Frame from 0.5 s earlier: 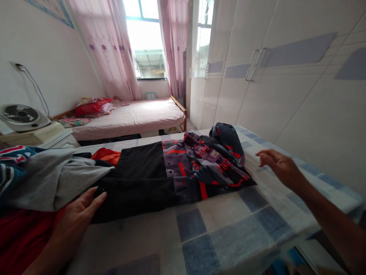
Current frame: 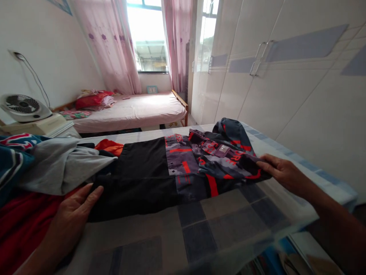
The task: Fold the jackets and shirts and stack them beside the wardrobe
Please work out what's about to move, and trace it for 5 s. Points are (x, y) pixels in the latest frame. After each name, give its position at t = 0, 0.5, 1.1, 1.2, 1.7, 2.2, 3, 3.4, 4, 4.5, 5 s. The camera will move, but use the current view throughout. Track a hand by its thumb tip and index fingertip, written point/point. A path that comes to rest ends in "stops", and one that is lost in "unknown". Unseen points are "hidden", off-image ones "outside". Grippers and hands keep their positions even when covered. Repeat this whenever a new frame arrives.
black hooded jacket with red and purple print: (174, 172) (174, 183) (174, 177) (173, 175) (174, 178) (177, 175) (189, 172) (185, 170) (180, 175) stops
right hand: (256, 165)/(254, 167) (218, 158)/(219, 154) (211, 136)/(209, 138) (214, 134)/(212, 136) (230, 161)/(232, 165) (221, 168)/(220, 171) (222, 169)/(220, 172) (221, 170)/(219, 173) (224, 169)/(222, 163) (232, 171)/(228, 171) (233, 177)/(228, 176)

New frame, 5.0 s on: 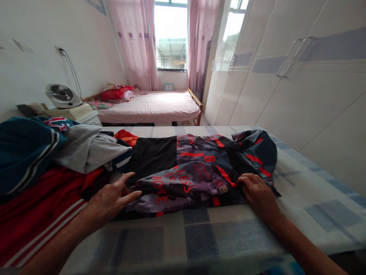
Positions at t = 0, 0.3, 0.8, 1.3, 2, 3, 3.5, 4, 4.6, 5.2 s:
black hooded jacket with red and purple print: (186, 174) (186, 173) (185, 175) (185, 174) (182, 173) (186, 181) (187, 176) (191, 169) (194, 173) (191, 179)
left hand: (141, 187)/(134, 173) (141, 187)/(140, 171) (132, 186)/(136, 176) (143, 169)/(147, 169) (147, 140)/(150, 140) (138, 152)/(144, 149) (144, 155)/(142, 157) (155, 154)/(158, 147) (185, 173)/(188, 160) (142, 169)/(139, 157)
right hand: (243, 184)/(238, 182) (243, 184)/(238, 182) (243, 185)/(238, 182) (235, 166)/(228, 164) (219, 135)/(218, 135) (219, 139)/(215, 139) (202, 130)/(200, 131) (256, 86)/(246, 81) (212, 167)/(202, 157) (216, 149)/(215, 151)

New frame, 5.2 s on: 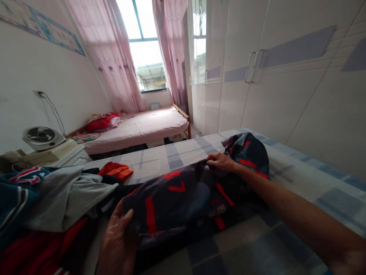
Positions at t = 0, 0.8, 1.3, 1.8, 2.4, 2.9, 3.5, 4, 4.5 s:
black hooded jacket with red and purple print: (189, 202) (187, 201) (189, 197) (194, 196) (182, 208) (189, 201) (197, 199) (202, 199) (163, 224)
left hand: (131, 207)/(127, 193) (157, 203)/(157, 188) (157, 206)/(156, 190) (156, 207)/(155, 191) (157, 205)/(156, 190) (176, 204)/(178, 188) (223, 198)/(214, 177) (211, 227)/(206, 196) unknown
right hand: (208, 161)/(208, 163) (220, 152)/(220, 146) (219, 155)/(216, 154) (258, 130)/(258, 130) (231, 180)/(224, 167) (259, 166)/(260, 174) (258, 168)/(260, 174) unknown

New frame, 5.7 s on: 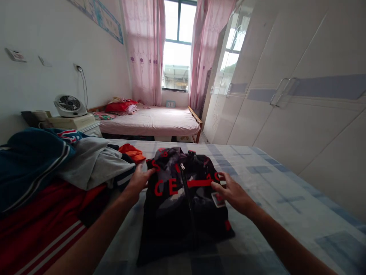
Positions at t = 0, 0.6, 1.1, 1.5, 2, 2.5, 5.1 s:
black hooded jacket with red and purple print: (184, 202) (184, 208) (184, 208) (184, 208) (184, 208) (186, 208) (272, 168)
left hand: (156, 168)/(153, 164) (177, 194)/(178, 181) (178, 194)/(178, 181) (177, 194)/(178, 181) (177, 194)/(178, 181) (177, 194)/(178, 181) (167, 185)/(168, 179)
right hand: (212, 179)/(214, 173) (190, 189)/(188, 179) (190, 189)/(188, 179) unknown

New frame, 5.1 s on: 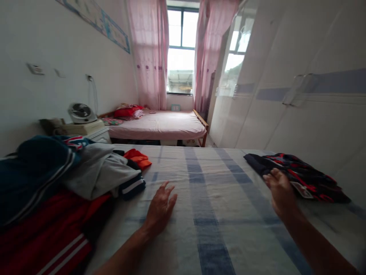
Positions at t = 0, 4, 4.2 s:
teal varsity jacket with gray sleeves: (63, 170) (239, 185) (227, 195)
left hand: (175, 194)/(176, 186) (147, 85)/(149, 89) unknown
right hand: (255, 175)/(258, 169) outside/(341, 84) (274, 133)/(269, 128)

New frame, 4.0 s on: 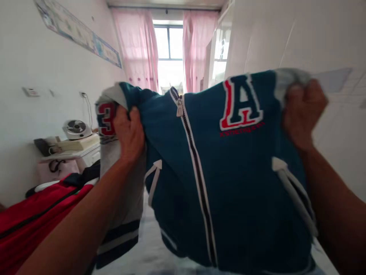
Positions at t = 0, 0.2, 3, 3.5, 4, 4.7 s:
teal varsity jacket with gray sleeves: (209, 176) (207, 187) (175, 188) (181, 144) (192, 190) (192, 186)
right hand: (291, 94)/(270, 98) (242, 133)/(240, 130) (189, 134)/(189, 139) (243, 102)/(243, 105) unknown

